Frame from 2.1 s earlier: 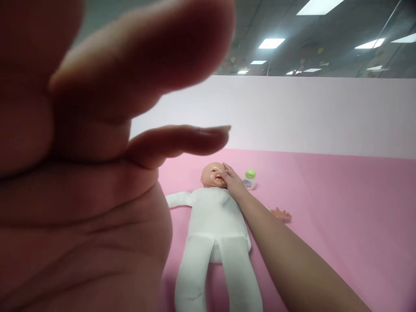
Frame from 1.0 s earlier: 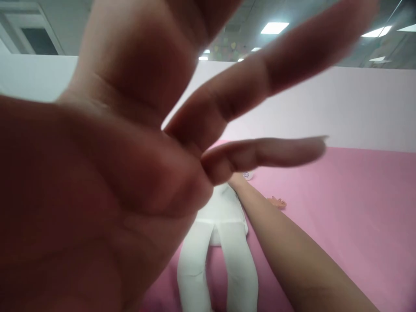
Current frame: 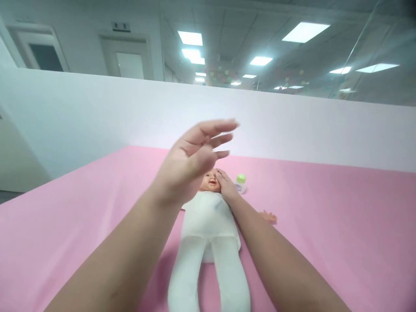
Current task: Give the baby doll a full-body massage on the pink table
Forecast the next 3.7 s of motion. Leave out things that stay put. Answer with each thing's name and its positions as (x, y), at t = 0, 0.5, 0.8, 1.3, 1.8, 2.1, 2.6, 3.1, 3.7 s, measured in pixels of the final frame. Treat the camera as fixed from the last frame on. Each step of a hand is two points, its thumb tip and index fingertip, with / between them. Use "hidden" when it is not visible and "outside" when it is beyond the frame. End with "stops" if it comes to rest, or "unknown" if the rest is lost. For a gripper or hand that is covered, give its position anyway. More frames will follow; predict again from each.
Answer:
left hand: (197, 147)/(199, 141) (210, 175)/(208, 169) (207, 174)/(206, 169) (203, 175)/(202, 170) stops

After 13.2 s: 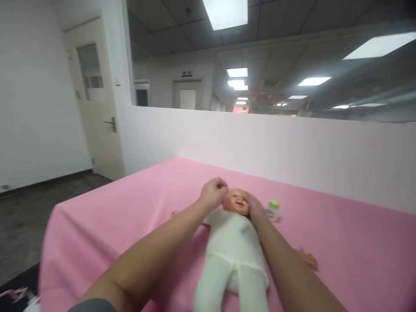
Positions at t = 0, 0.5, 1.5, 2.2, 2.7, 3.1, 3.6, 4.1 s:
left hand: (225, 192)/(227, 191) (234, 194)/(231, 191) stops

